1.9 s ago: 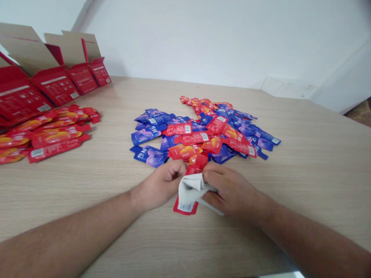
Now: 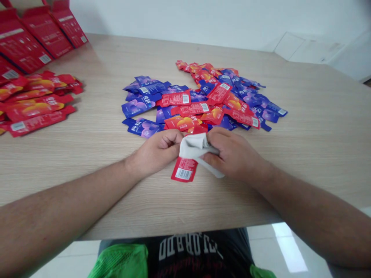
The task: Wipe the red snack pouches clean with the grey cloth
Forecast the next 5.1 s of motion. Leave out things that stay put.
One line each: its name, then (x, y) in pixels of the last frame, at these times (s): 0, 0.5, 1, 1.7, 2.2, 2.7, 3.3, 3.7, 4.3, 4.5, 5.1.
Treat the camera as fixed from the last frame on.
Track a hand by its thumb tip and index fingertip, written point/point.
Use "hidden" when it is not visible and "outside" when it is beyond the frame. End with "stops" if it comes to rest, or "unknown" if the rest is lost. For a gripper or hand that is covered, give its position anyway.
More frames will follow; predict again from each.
red snack pouch: (188, 160) (189, 152) (190, 146) (188, 151) (189, 146) (188, 146) (187, 151) (187, 146) (187, 152) (187, 144) (187, 149)
grey cloth: (198, 151) (202, 141) (190, 157) (200, 142) (190, 162) (192, 155) (196, 149) (190, 162) (200, 143) (190, 161) (193, 153)
left hand: (188, 149)/(182, 153) (189, 143)/(182, 147) (187, 141)/(181, 146) stops
right hand: (201, 154)/(208, 152) (201, 151)/(206, 147) (200, 160)/(203, 157) (202, 149)/(209, 146) (199, 160)/(204, 157) (201, 157)/(204, 154) (201, 153)/(206, 151) (199, 159)/(204, 158) (202, 150)/(207, 147) (200, 160)/(204, 157) (200, 157)/(205, 153)

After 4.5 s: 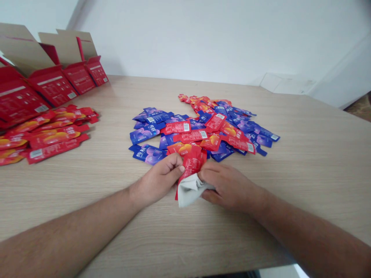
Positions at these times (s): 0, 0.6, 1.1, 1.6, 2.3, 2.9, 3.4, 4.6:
red snack pouch: (189, 172) (189, 177) (189, 177) (189, 180) (189, 180) (189, 173) (189, 177) (189, 178)
grey cloth: (192, 188) (195, 180) (195, 179) (201, 172) (201, 171) (192, 190) (196, 178) (199, 174)
right hand: (201, 187)/(206, 184) (202, 184)/(206, 181) (202, 182)/(206, 179) (203, 178)/(208, 175) (202, 178)/(207, 175) (201, 189)/(204, 186) (201, 185)/(205, 181) (202, 183)/(205, 178)

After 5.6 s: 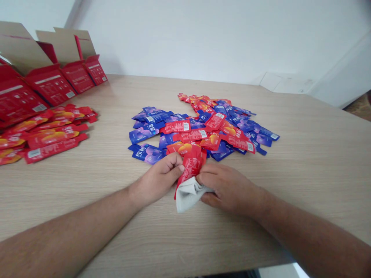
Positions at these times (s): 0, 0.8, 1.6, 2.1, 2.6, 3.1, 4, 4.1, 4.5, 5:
red snack pouch: (188, 175) (188, 173) (189, 181) (190, 179) (190, 183) (189, 182) (189, 181) (189, 180) (189, 176) (188, 173)
grey cloth: (191, 193) (192, 189) (201, 171) (207, 162) (203, 170) (201, 172) (202, 170) (196, 177) (193, 185) (190, 190)
right hand: (200, 192)/(203, 189) (201, 188)/(205, 185) (203, 174)/(209, 172) (205, 165)/(212, 164) (203, 171)/(209, 169) (202, 174)/(208, 171) (202, 175)/(207, 172) (201, 181)/(206, 178) (201, 186)/(205, 183) (200, 191)/(203, 187)

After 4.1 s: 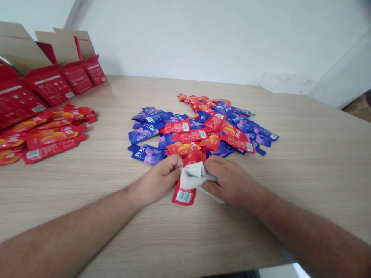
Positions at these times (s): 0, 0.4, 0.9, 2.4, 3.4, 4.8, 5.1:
grey cloth: (196, 177) (193, 185) (190, 190) (203, 165) (190, 196) (191, 190) (197, 178)
right hand: (201, 181)/(206, 178) (200, 186)/(205, 183) (200, 191)/(203, 187) (202, 173)/(208, 169) (198, 191)/(204, 188) (199, 191)/(204, 187) (200, 183)/(205, 179)

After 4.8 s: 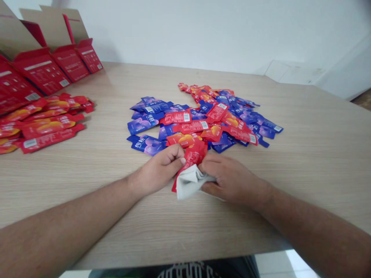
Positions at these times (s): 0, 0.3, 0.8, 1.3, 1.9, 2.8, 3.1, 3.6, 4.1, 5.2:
red snack pouch: (190, 164) (189, 171) (189, 166) (189, 169) (189, 172) (189, 172) (189, 172) (188, 173) (187, 170) (192, 167)
grey cloth: (191, 181) (198, 168) (191, 185) (193, 175) (201, 161) (196, 170) (203, 160) (203, 161) (212, 175) (214, 165)
right hand: (200, 182)/(205, 178) (200, 173)/(206, 170) (199, 182)/(205, 179) (200, 178)/(204, 174) (202, 167)/(208, 163) (200, 177)/(205, 172) (202, 167)/(207, 162) (202, 168)/(207, 163) (208, 180)/(203, 170) (207, 161)/(203, 152)

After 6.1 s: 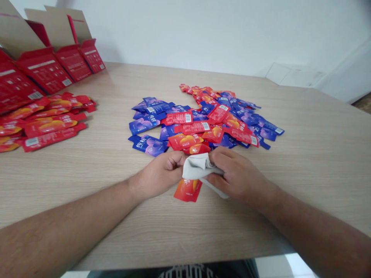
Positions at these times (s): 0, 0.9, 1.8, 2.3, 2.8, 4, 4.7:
red snack pouch: (191, 180) (192, 172) (192, 168) (193, 166) (191, 171) stops
grey cloth: (199, 170) (203, 162) (188, 193) (191, 184) (199, 168) (195, 174) (196, 173)
left hand: (192, 173)/(188, 175) (192, 165)/(185, 169) stops
right hand: (206, 170)/(212, 168) (205, 173)/(212, 170) (201, 188)/(202, 184) (202, 186)/(203, 182) (204, 179)/(206, 175) (204, 183)/(205, 179) (204, 182)/(207, 178)

